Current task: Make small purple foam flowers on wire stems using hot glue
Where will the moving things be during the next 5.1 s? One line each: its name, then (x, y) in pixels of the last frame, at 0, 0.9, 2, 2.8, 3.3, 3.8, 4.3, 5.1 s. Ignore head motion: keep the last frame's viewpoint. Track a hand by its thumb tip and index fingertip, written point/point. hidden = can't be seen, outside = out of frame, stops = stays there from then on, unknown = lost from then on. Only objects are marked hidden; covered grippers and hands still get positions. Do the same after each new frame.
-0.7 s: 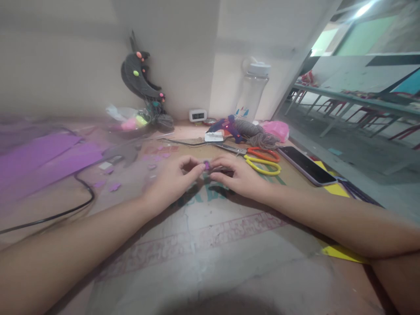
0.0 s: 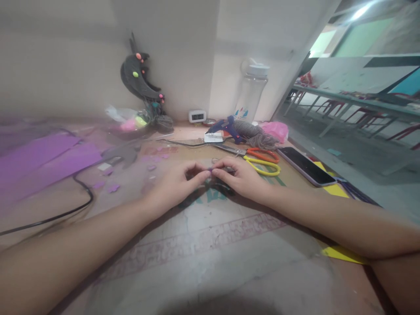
small purple foam flower on a thin stem: (211, 172) (209, 176) (205, 167) (200, 161) stops
blue hot glue gun: (225, 126) (225, 126) (224, 121) (245, 156) (239, 164) stops
left hand: (210, 173)/(209, 178) (208, 172)/(207, 180) (204, 163)/(201, 171) (198, 156)/(195, 165) stops
right hand: (213, 171)/(211, 174) (212, 171)/(212, 176) (225, 133)/(226, 127) (234, 163)/(239, 167) (227, 172)/(236, 171) stops

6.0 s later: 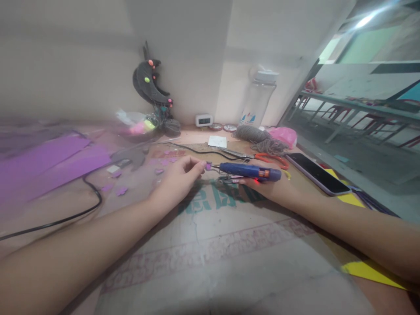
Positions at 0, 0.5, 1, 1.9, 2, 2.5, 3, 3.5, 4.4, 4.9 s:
small purple foam flower on a thin stem: (208, 166) (208, 166) (208, 166) (208, 167) (209, 167) (209, 166) (209, 168) (209, 166) (215, 175) (216, 178)
blue hot glue gun: (250, 171) (249, 173) (250, 172) (259, 145) (258, 143) (232, 123) (230, 130) (234, 133) stops
left hand: (206, 162)/(203, 171) (206, 162)/(203, 171) (206, 162)/(203, 170) (206, 163)/(203, 171) (207, 162)/(204, 170) (208, 163)/(204, 171) (209, 163)/(204, 172) (207, 162)/(203, 169) (215, 171)/(209, 179) (217, 174)/(211, 181)
right hand: (237, 178)/(248, 179) (238, 180)/(246, 180) (239, 178)/(247, 179) (249, 152)/(247, 158) (249, 151)/(248, 152) (231, 132)/(233, 131) (236, 135)/(241, 124) (218, 181)/(213, 168) (222, 171)/(222, 176) (220, 173)/(221, 175)

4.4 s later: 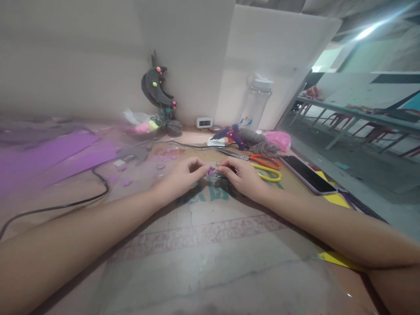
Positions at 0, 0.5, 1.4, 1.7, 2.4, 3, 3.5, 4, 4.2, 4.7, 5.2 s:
left hand: (211, 167)/(206, 174) (212, 169)/(207, 177) (217, 179)/(215, 167) (214, 177)/(215, 170) (202, 156)/(203, 164) (203, 158)/(202, 170) (211, 165)/(208, 175) stops

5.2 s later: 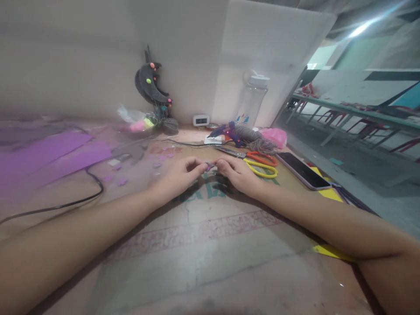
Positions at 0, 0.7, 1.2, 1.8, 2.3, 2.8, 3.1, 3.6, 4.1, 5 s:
left hand: (210, 166)/(204, 175) (205, 162)/(202, 171) (205, 163)/(203, 172) (206, 163)/(203, 172) (209, 166)/(205, 174) (211, 168)/(209, 173) (209, 168)/(208, 173) (210, 168)/(207, 174) (210, 167)/(208, 171) (205, 161)/(204, 163)
right hand: (216, 162)/(211, 169) (221, 156)/(222, 167) (217, 162)/(217, 164) (215, 163)/(219, 167) (214, 163)/(211, 163) (213, 166)/(213, 170) (213, 165)/(213, 170) (213, 165)/(212, 167) (216, 162)/(215, 167) (227, 179)/(219, 177)

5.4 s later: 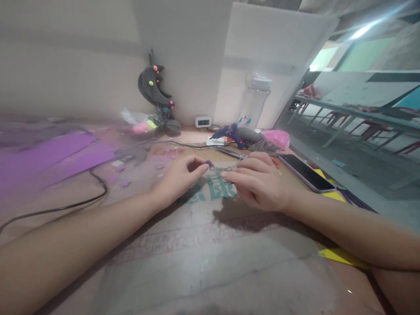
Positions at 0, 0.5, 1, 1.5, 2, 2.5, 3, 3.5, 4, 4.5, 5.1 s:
pink utility knife: hidden (225, 159) (222, 164) (222, 167) (222, 168) (222, 164) (222, 166) (222, 167) (227, 172) (225, 154) (220, 164)
right hand: (235, 183)/(216, 181) (225, 163)/(217, 153) (223, 169)/(215, 161) (221, 172)/(214, 165) (222, 170)/(214, 166) (222, 170)/(216, 163) (222, 172)/(215, 165) (222, 171)/(215, 167) (215, 178)/(212, 170) (229, 161)/(220, 156) (223, 169)/(214, 158)

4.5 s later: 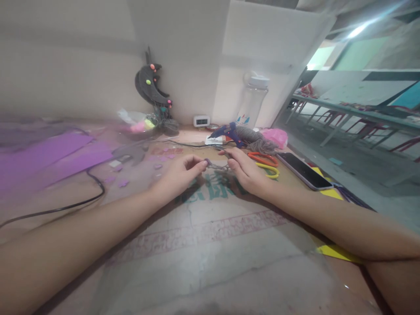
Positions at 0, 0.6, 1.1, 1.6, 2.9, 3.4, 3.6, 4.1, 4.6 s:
small purple foam flower on a thin stem: (207, 162) (206, 162) (207, 163) (206, 163) (214, 167) (215, 168) (214, 170) (209, 164) (210, 167)
pink utility knife: (224, 153) (219, 164) (218, 165) (218, 165) (229, 167) (228, 163) (229, 167) (221, 162) (221, 167)
left hand: (210, 162)/(206, 168) (209, 161)/(204, 169) (211, 163)/(205, 172) (209, 162)/(205, 170) (212, 169)/(211, 173) (209, 165)/(207, 174) (213, 170)/(212, 174) (209, 162)/(206, 170) (213, 164)/(207, 174)
right hand: (227, 160)/(219, 155) (222, 168)/(213, 158) (221, 169)/(213, 161) (221, 169)/(214, 162) (216, 170)/(215, 171) (217, 167)/(217, 170) (216, 171)/(217, 174) (222, 167)/(218, 162) (220, 171)/(216, 167)

